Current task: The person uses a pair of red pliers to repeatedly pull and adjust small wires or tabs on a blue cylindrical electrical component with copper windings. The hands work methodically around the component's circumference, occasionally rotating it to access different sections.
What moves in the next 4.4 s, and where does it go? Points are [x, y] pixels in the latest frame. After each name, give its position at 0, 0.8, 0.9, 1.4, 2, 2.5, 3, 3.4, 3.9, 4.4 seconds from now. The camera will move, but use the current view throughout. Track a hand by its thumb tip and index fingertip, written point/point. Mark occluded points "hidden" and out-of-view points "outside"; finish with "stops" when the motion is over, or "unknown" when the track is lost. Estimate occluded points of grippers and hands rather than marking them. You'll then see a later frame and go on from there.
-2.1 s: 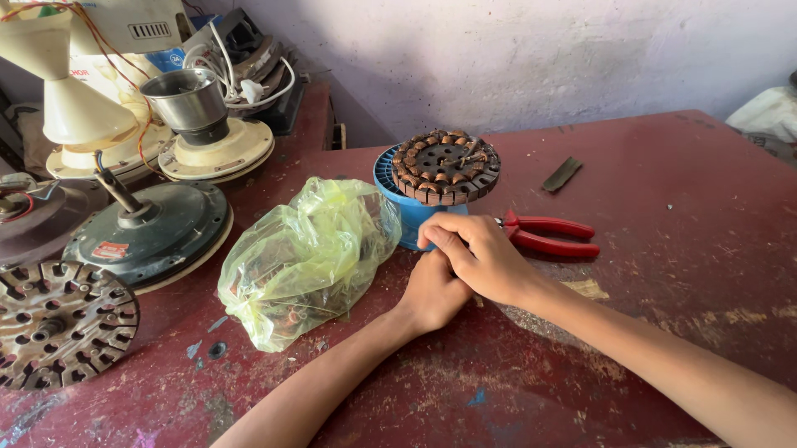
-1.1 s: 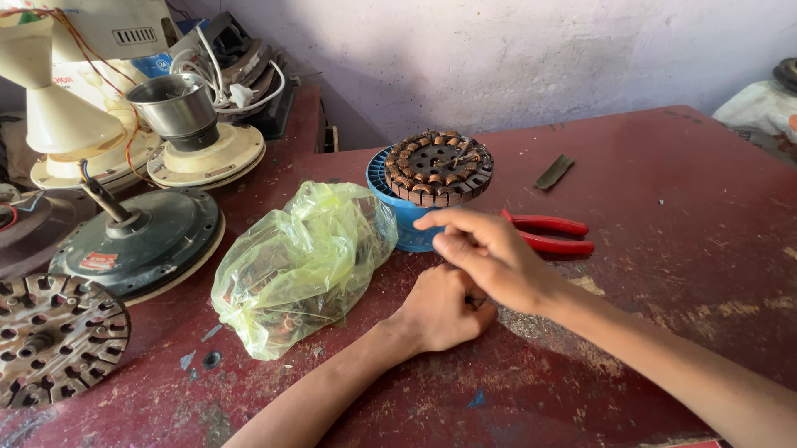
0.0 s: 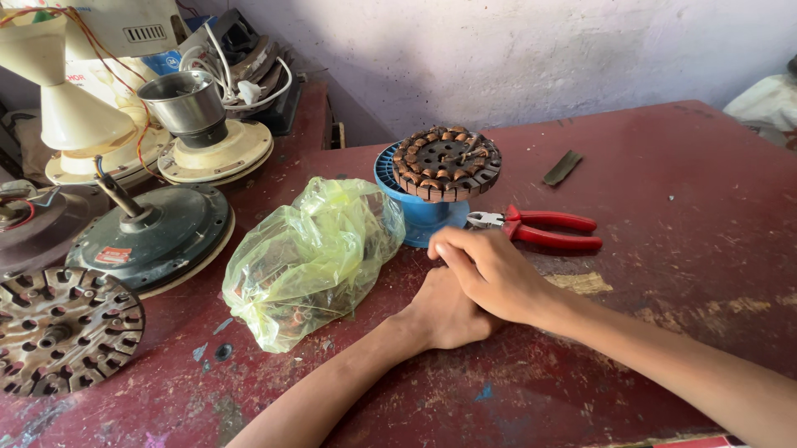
thin copper wire: hidden [505, 277] [504, 279] [499, 285] [493, 293] [485, 300] [483, 300] [495, 286] [510, 269] [500, 290]
left hand: [481, 320]/[480, 301] [487, 311]/[473, 319] [484, 311]/[467, 322] [496, 305]/[503, 280] [493, 308]/[481, 311] [486, 315]/[475, 305] [485, 314]/[473, 310] [489, 308]/[488, 297] [492, 309]/[488, 314] [496, 318]/[494, 313]
right hand: [441, 245]/[435, 252] [534, 174]/[502, 184] [517, 190]/[491, 191] [427, 275]/[410, 264] [457, 143]/[443, 163] [456, 241]/[459, 259] [451, 221]/[451, 240] [445, 270]/[451, 281] [527, 150]/[536, 172] [503, 155]/[502, 178]

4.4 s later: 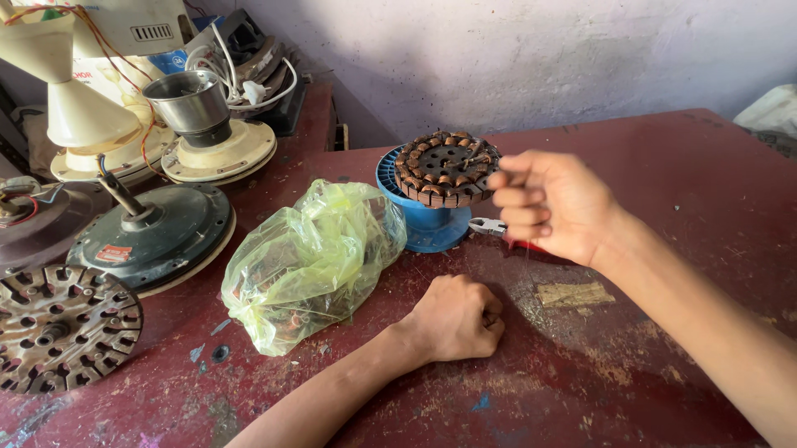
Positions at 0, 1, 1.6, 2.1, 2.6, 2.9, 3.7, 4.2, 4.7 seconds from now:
thin copper wire: [501, 296] [461, 265] [458, 240] [474, 253] [455, 253] [452, 255] [445, 260] [433, 262] [447, 260]
left hand: [496, 324]/[494, 319] [464, 239]/[466, 267] [458, 236]/[457, 273] [483, 263]/[460, 298] [468, 258]/[470, 260] [457, 235]/[460, 269] [442, 219]/[448, 251] [422, 212]/[428, 242] [453, 229]/[458, 258]
right hand: [506, 161]/[506, 183] [481, 297]/[494, 309] [458, 221]/[451, 231] [478, 208]/[467, 224] [442, 215]/[429, 217] [426, 260]/[423, 266] [440, 299]/[448, 294] [416, 341]/[438, 307] [424, 304]/[422, 298]

